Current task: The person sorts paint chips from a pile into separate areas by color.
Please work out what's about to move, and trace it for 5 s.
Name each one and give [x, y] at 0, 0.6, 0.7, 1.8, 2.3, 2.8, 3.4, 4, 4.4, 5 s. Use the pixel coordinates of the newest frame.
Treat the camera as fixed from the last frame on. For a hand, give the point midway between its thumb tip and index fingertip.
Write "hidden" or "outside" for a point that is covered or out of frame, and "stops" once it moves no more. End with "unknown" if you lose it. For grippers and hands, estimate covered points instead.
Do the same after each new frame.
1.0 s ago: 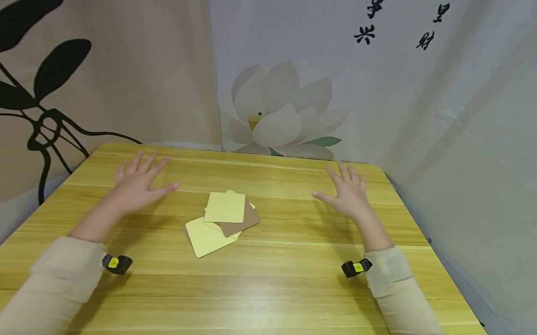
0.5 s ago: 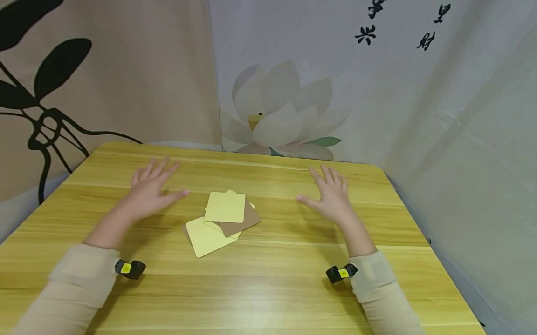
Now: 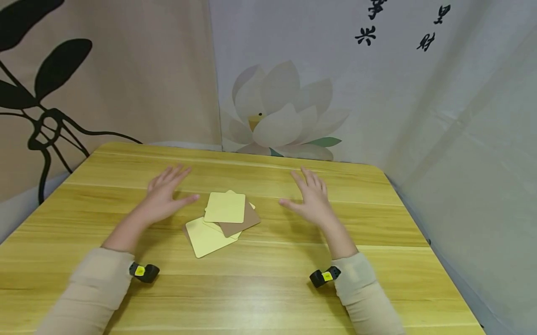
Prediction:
yellow square paint chip: [225, 207] [225, 207] [225, 207] [225, 207] [226, 207] [226, 207] [243, 208] [271, 210] [287, 210] [290, 210]
left hand: [190, 180] [197, 186] [200, 188] [209, 202] [210, 206] [211, 207] [228, 209] [256, 211] [272, 211] [277, 210]
right hand: [280, 186] [260, 191] [257, 193] [237, 206] [233, 208] [233, 208] [250, 209] [277, 212] [293, 212] [296, 211]

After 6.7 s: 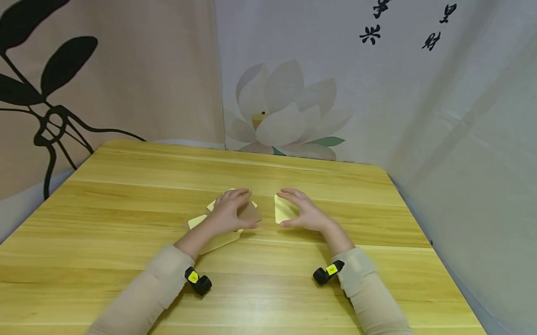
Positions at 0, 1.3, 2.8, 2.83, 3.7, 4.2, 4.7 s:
brown square paint chip: [245, 214] [235, 213] [250, 220] [251, 220] [281, 235] [296, 242] [298, 245]
left hand: [250, 207] [223, 216] [236, 223] [237, 223] [266, 237] [281, 244] [282, 247]
right hand: [274, 209] [240, 211] [254, 220] [255, 221] [283, 237] [297, 243] [298, 245]

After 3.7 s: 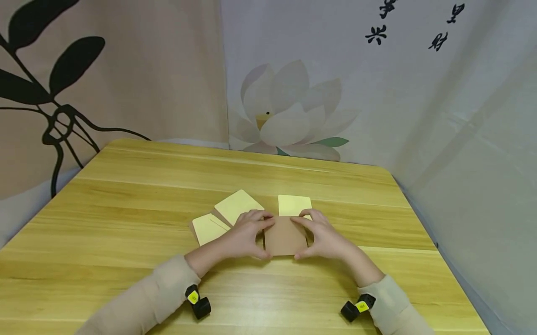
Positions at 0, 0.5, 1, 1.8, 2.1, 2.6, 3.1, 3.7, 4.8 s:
brown square paint chip: [285, 235] [300, 243] stops
left hand: [269, 237] [284, 244] [286, 248] [283, 247] [277, 237] [251, 217] [233, 211] [228, 210] [228, 214]
right hand: [287, 237] [300, 244] [302, 246] [300, 245] [297, 240] [286, 230] [270, 219] [254, 209] [239, 207]

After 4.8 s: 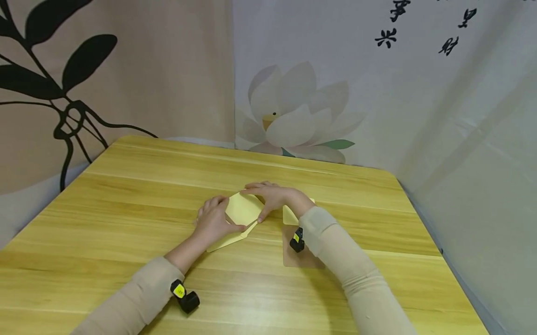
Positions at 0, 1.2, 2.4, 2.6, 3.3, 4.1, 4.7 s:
yellow square paint chip: [243, 209] [258, 208] [298, 206] [300, 207] [301, 209] stops
left hand: [233, 213] [246, 211] [283, 208] [287, 207] [288, 209] [286, 207] [275, 205]
right hand: [244, 206] [258, 205] [296, 207] [300, 207] [301, 210] unknown

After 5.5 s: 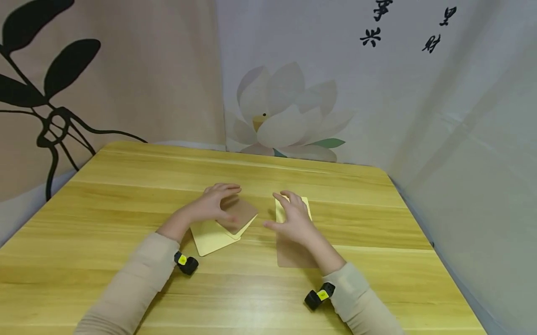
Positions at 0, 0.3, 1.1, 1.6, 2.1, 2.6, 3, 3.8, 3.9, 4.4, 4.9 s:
brown square paint chip: [236, 212] [236, 212] [233, 212] [233, 213] [233, 211] [234, 213] [245, 216] [275, 230] [279, 232] [294, 242] [297, 245]
right hand: [263, 208] [251, 210] [234, 216] [234, 217] [235, 217] [239, 217] [248, 220] [280, 232] [283, 235] [296, 243] [301, 247]

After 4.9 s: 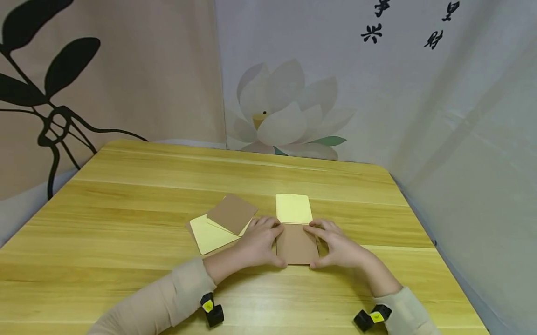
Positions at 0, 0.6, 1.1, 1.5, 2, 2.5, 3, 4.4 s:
left hand: [281, 246] [281, 248] [279, 246] [263, 235] [241, 222] [230, 213] [224, 207] [225, 212]
right hand: [301, 246] [300, 247] [299, 241] [290, 234] [273, 228] [253, 224] [238, 220] [236, 219]

